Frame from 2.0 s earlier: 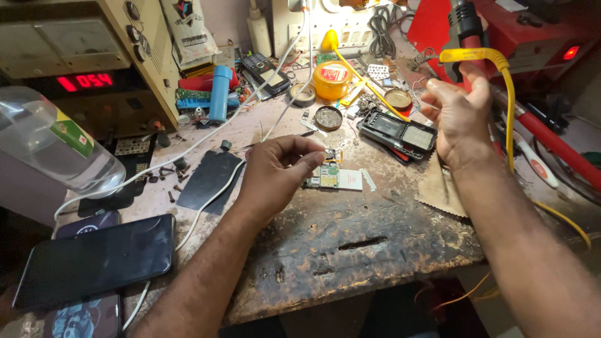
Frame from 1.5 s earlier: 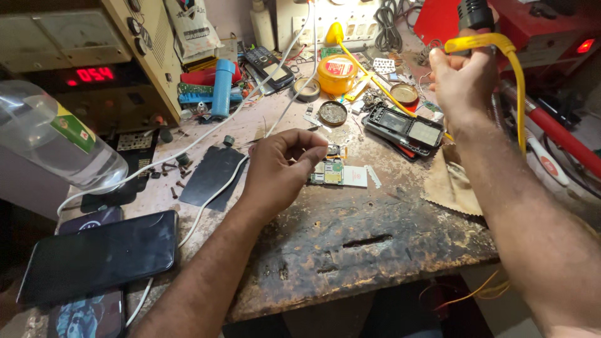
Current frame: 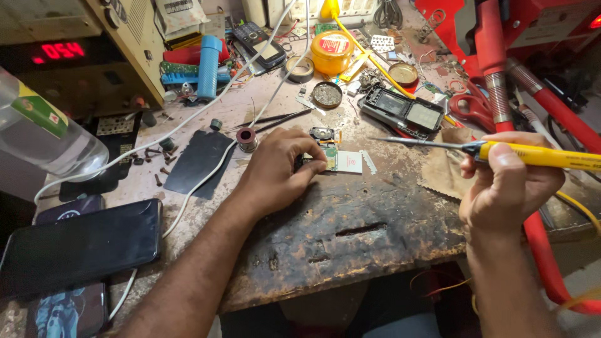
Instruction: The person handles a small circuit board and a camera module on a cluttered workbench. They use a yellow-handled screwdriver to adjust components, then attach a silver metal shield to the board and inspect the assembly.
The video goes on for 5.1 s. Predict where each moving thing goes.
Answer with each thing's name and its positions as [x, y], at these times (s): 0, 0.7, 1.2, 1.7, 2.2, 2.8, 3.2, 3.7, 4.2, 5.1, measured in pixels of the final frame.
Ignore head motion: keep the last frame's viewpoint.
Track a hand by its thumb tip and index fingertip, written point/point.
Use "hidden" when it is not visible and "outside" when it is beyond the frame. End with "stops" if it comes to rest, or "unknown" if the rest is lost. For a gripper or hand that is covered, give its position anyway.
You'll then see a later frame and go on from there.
yellow-handled soldering iron: [515, 153] [499, 161] [493, 161] [489, 164] [481, 148] [478, 137] [463, 131] [460, 128] [455, 123] [458, 117]
right hand: [499, 151]/[489, 151] [478, 157]/[471, 162] [473, 152]/[467, 162] [467, 156]/[462, 161] [455, 146]/[460, 141] [450, 131]/[455, 140] [433, 130]/[439, 133] [430, 128]/[436, 135] [424, 120]/[433, 131] [427, 114]/[438, 129]

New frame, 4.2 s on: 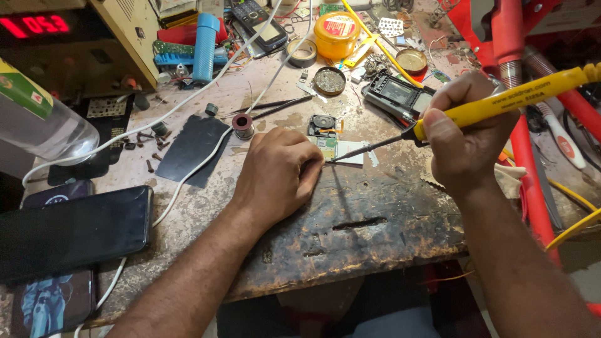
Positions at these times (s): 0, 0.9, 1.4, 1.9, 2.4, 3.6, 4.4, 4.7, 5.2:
yellow-handled soldering iron: [464, 115] [468, 109] [468, 107] [466, 110] [465, 111] [477, 112] [600, 8] outside [479, 1]
left hand: [321, 163]/[317, 161] [320, 161]/[317, 160] [320, 161]/[317, 159] [320, 161]/[317, 160] [320, 162]/[317, 159] [319, 162]/[316, 159] [322, 165]/[318, 159] [325, 166]/[321, 144] [303, 150]/[311, 132]
right hand: [431, 111]/[439, 122] [434, 104]/[445, 120] [435, 103]/[446, 118] [431, 104]/[441, 119] [433, 107]/[444, 122] [447, 104]/[455, 118] outside/[566, 18] outside [442, 21]/[453, 18]

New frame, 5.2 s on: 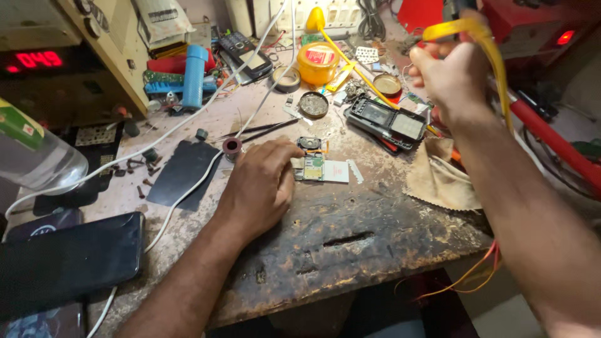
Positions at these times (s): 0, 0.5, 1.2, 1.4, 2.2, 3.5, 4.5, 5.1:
green phone circuit board with silver panel: [318, 170] [316, 168] [312, 168] [310, 168] [317, 169] [304, 177] [307, 182] [307, 182]
small black speaker module: [310, 144] [310, 144] [310, 144] [310, 144] [310, 144] [313, 127] [284, 139] [293, 149]
left hand: [291, 169]/[298, 152] [305, 185]/[300, 174] [294, 180]/[296, 158] [296, 173]/[295, 153] [303, 171]/[297, 154] [297, 183]/[288, 154] [282, 131]/[287, 118] [296, 137]/[291, 122]
right hand: [413, 48]/[422, 44] [324, 186]/[322, 173] [320, 181]/[324, 172] [316, 178]/[323, 170] [345, 145]/[349, 141] [321, 113]/[322, 109] [338, 106]/[335, 102] [343, 132]/[342, 124]

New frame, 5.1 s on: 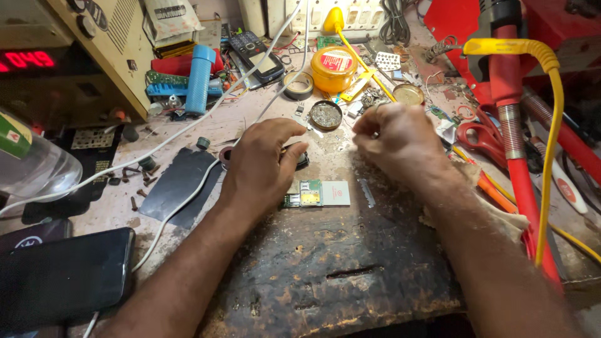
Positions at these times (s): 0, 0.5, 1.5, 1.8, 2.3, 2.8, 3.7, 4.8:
green phone circuit board with silver panel: [314, 193] [314, 193] [332, 190] [336, 190] [326, 193] [328, 189] stops
left hand: [305, 145]/[301, 129] [318, 140]/[323, 135] [284, 117]/[287, 120] [282, 124]/[287, 124] [285, 130]/[290, 135] [295, 140]/[293, 148] [299, 168]/[295, 174] [290, 145]/[288, 151]
right hand: [356, 140]/[355, 132] [328, 146]/[336, 136] [330, 172]/[304, 172] [357, 179]/[315, 187] [346, 213]/[338, 170] [338, 209]/[329, 174] [336, 208]/[324, 170] [329, 213]/[326, 179]

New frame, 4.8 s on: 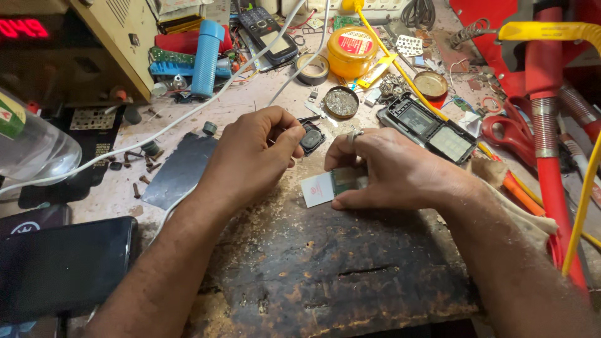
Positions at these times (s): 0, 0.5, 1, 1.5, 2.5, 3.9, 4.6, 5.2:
green phone circuit board with silver panel: [340, 183] [335, 145] [324, 133] [323, 155] [323, 161] [326, 162] stops
left hand: [299, 132]/[297, 139] [276, 123]/[297, 128] [317, 135]/[317, 144] [311, 143]/[314, 155] [312, 147]/[313, 162] [319, 147]/[315, 158] [320, 147]/[320, 146] [325, 145]/[323, 141]
right hand: [338, 205]/[335, 170] [337, 144]/[339, 121] [341, 139]/[334, 111] [347, 141]/[326, 139] [351, 143]/[331, 136] [347, 153]/[340, 112] [344, 163]/[325, 130] [342, 164]/[329, 132]

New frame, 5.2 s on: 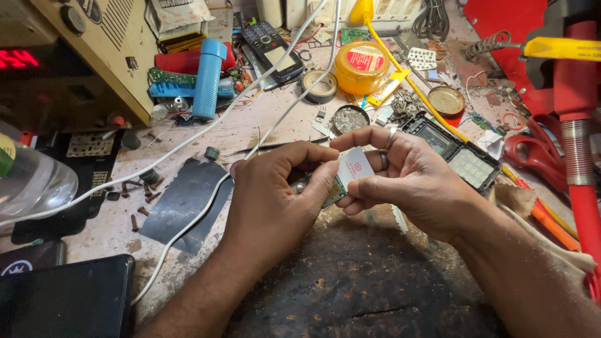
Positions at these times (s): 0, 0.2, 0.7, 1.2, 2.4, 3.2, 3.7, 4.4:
green phone circuit board with silver panel: [338, 182] [338, 185] [335, 186] [336, 185] [338, 181] [341, 185] [338, 180] [327, 164]
left hand: [333, 165]/[331, 159] [333, 168]/[332, 160] [330, 168]/[328, 164] [335, 167]/[333, 160] [333, 165]/[333, 155] [336, 171]/[336, 161] [334, 162]/[339, 153] [320, 153]/[324, 144]
right hand: [351, 183]/[337, 149] [348, 186]/[334, 153] [348, 189]/[332, 154] [349, 189]/[334, 155] [350, 186]/[335, 148] [353, 187]/[339, 151] [364, 177]/[340, 144] [395, 131]/[393, 97]

